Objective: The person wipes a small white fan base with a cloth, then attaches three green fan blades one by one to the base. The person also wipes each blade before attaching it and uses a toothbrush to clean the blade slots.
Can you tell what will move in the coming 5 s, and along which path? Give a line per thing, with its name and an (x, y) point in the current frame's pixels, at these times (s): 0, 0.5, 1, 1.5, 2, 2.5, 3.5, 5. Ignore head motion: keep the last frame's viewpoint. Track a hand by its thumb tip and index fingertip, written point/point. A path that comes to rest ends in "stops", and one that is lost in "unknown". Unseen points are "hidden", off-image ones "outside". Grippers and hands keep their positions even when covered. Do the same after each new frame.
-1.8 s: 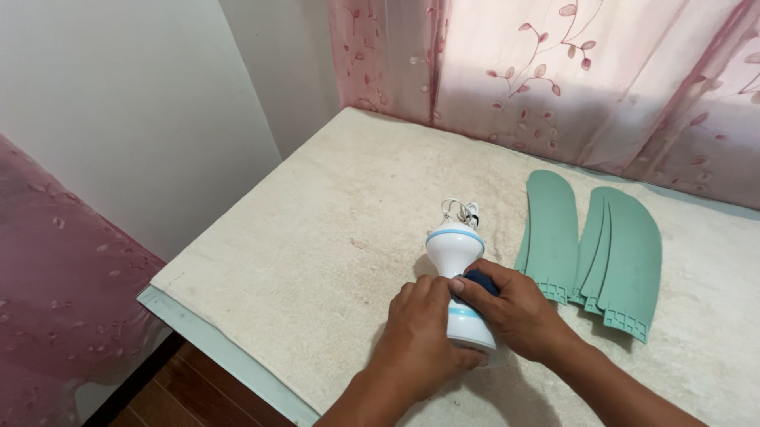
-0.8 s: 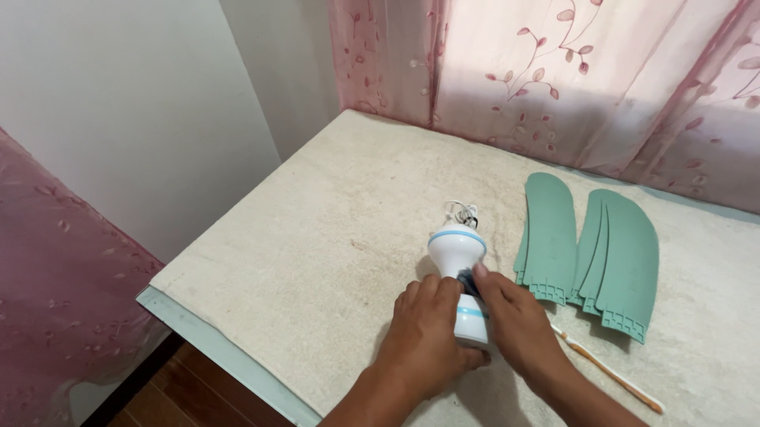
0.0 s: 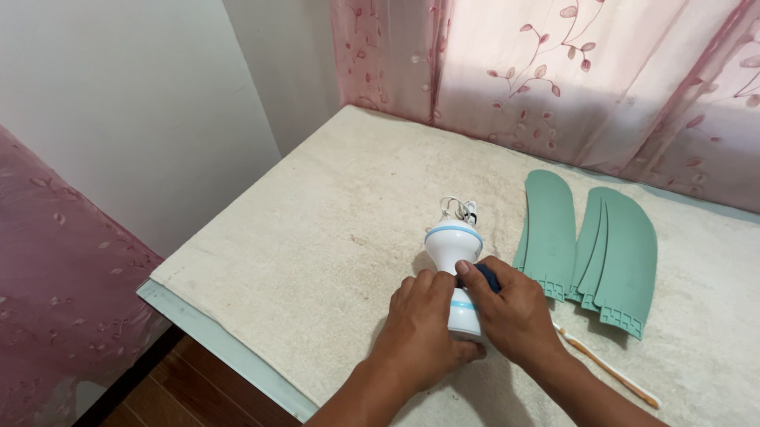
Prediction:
small white fan base with blue trim: (456, 286) (457, 286) (455, 287) (440, 287) (448, 291) (451, 290) (451, 285) (442, 288)
dark blue striped cloth: (483, 278) (481, 278) (480, 294) (463, 293) (496, 304) (501, 314) (491, 293) (474, 284)
left hand: (479, 358)/(454, 290) (479, 363)/(454, 291) (480, 362)/(454, 293) (468, 330)/(438, 275) (482, 328)/(441, 272) (485, 335)/(447, 277) (488, 337)/(447, 268) (475, 322)/(455, 278)
right hand: (457, 263)/(466, 292) (457, 267)/(466, 294) (492, 276)/(472, 291) (473, 320)/(472, 277) (509, 296)/(510, 289) (513, 283)/(492, 296) (497, 281)/(512, 263) (465, 297)/(467, 266)

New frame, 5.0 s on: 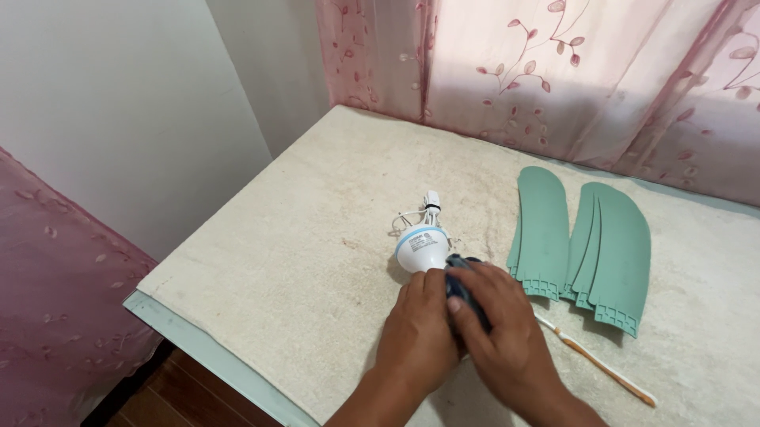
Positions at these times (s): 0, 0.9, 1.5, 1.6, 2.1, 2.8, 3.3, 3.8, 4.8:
small white fan base with blue trim: (432, 293) (427, 294) (431, 294) (432, 294) (453, 299) (463, 332) (451, 270) (451, 284) (441, 284)
dark blue striped cloth: (463, 289) (450, 287) (460, 302) (459, 295) (519, 366) (544, 396) (491, 338) (486, 338) (472, 319)
left hand: (466, 327)/(445, 283) (464, 333)/(433, 281) (471, 341)/(436, 289) (466, 330)/(441, 286) (484, 357)/(456, 275) (470, 301)/(445, 317) (468, 251)/(443, 245) (468, 289)/(444, 272) (461, 291)/(434, 274)
right hand: (455, 303)/(456, 270) (452, 302)/(448, 274) (467, 297)/(470, 277) (454, 316)/(454, 281) (527, 354)/(530, 347) (529, 321)/(508, 360) (482, 296)/(480, 328) (469, 319)/(481, 317) (477, 344)/(481, 308)

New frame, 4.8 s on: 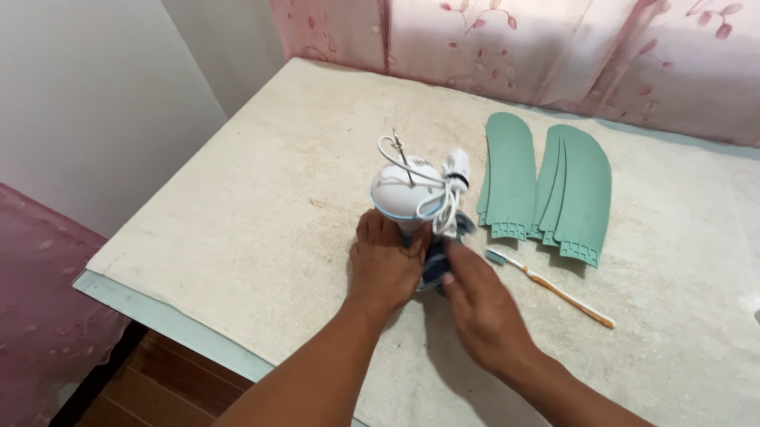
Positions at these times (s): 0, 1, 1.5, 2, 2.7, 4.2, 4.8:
small white fan base with blue trim: (410, 225) (420, 221) (419, 220) (419, 216) (387, 197) (374, 179) (378, 179)
dark blue striped cloth: (441, 255) (433, 259) (456, 275) (476, 289) (500, 302) stops
left hand: (429, 230)/(403, 216) (427, 242)/(397, 206) (420, 249)/(395, 198) (410, 254)/(398, 204) (392, 184)/(386, 199) (395, 207)/(360, 165) (416, 181)/(352, 133)
right hand: (445, 278)/(449, 244) (440, 275)/(443, 241) (454, 235)/(453, 230) (478, 279)/(494, 274) (499, 297)/(518, 280) (499, 290)/(515, 278) (502, 286)/(522, 275)

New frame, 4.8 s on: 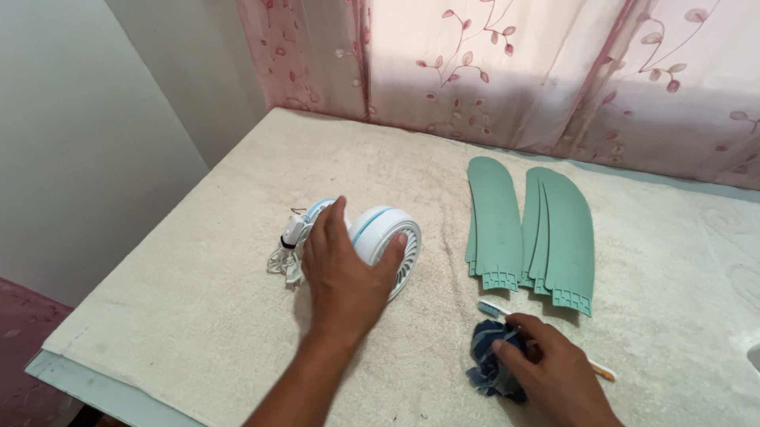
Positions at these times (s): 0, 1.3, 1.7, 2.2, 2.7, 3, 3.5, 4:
dark blue striped cloth: (496, 358) (463, 242) (454, 245) (462, 277) (456, 235) (456, 259) (466, 239) (517, 272)
green fan blade: (496, 221) (486, 184) (518, 191) (606, 168) (637, 122) (627, 146) (590, 192) (632, 154)
left hand: (402, 244)/(336, 198) (483, 244)/(481, 246) (466, 226)/(478, 250) (422, 228)/(464, 272) (455, 238)/(472, 256) (421, 224)/(466, 244) (479, 241)/(475, 257) (519, 274)/(495, 235)
right hand: (496, 342)/(514, 327) (503, 269)/(499, 256) (537, 230)/(514, 258) (550, 214)/(528, 228) (513, 219)/(482, 231) (555, 208)/(524, 212) (530, 221)/(514, 242) (602, 178)/(538, 182)

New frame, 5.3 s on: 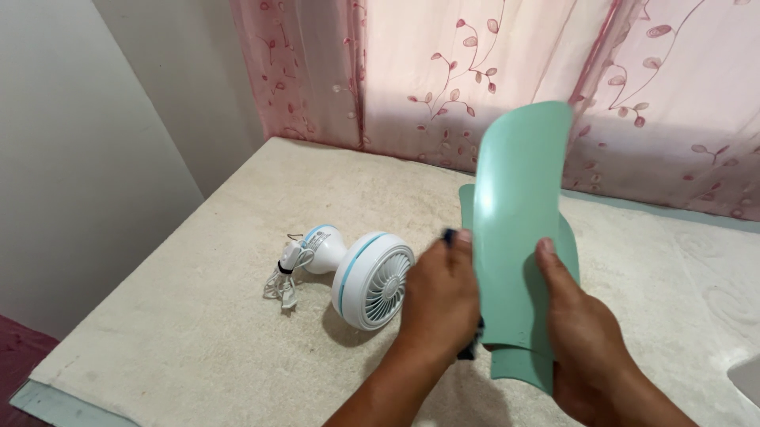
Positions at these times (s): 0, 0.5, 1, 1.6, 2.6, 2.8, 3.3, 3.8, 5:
dark blue striped cloth: (462, 291) (518, 281) (466, 232) (514, 342) (419, 405) stops
green fan blade: (520, 231) (528, 225) (489, 256) (539, 212) (437, 121) (371, 116) (344, 113) (350, 116) (340, 119)
left hand: (465, 228)/(474, 266) (569, 307)/(531, 262) (484, 240)/(462, 220) (501, 283)/(497, 278) (401, 257)/(364, 229) (371, 230)/(371, 214) (356, 231)/(360, 230) (357, 242)/(355, 232) (350, 247)/(355, 238)
right hand: (545, 246)/(535, 294) (590, 214)/(496, 237) (511, 256)/(465, 272) (545, 244)/(527, 257) (432, 201)/(422, 193) (394, 203)/(377, 191) (370, 194)/(365, 192) (368, 200)/(358, 200) (365, 239)/(368, 186)

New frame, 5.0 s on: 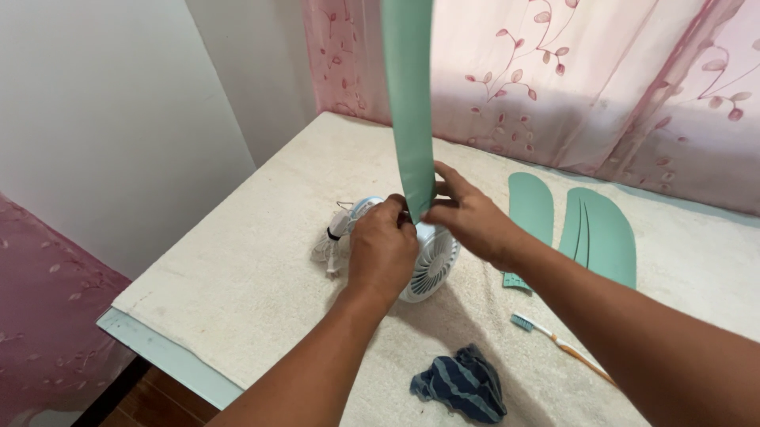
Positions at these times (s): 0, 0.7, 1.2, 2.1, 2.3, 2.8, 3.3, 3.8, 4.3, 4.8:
green fan blade: (410, 89) (466, 88) (459, 91) (427, 92) (448, 86) (444, 88) (447, 88) (455, 90) (449, 91) (448, 92)
left hand: (406, 220)/(412, 213) (440, 232)/(416, 196) (450, 240)/(415, 194) (407, 212)/(411, 200) (410, 213)/(411, 196) (406, 228)/(407, 201) (412, 232)/(413, 212) (416, 232)/(402, 203) (418, 233)/(407, 216) (417, 231)/(407, 216)
right hand: (422, 214)/(428, 162) (459, 187)/(446, 181) (457, 189)/(445, 180) (439, 194)/(434, 159) (437, 178)/(429, 165) (438, 173)/(428, 177) (442, 177)/(432, 179) (440, 189)/(429, 179) stops

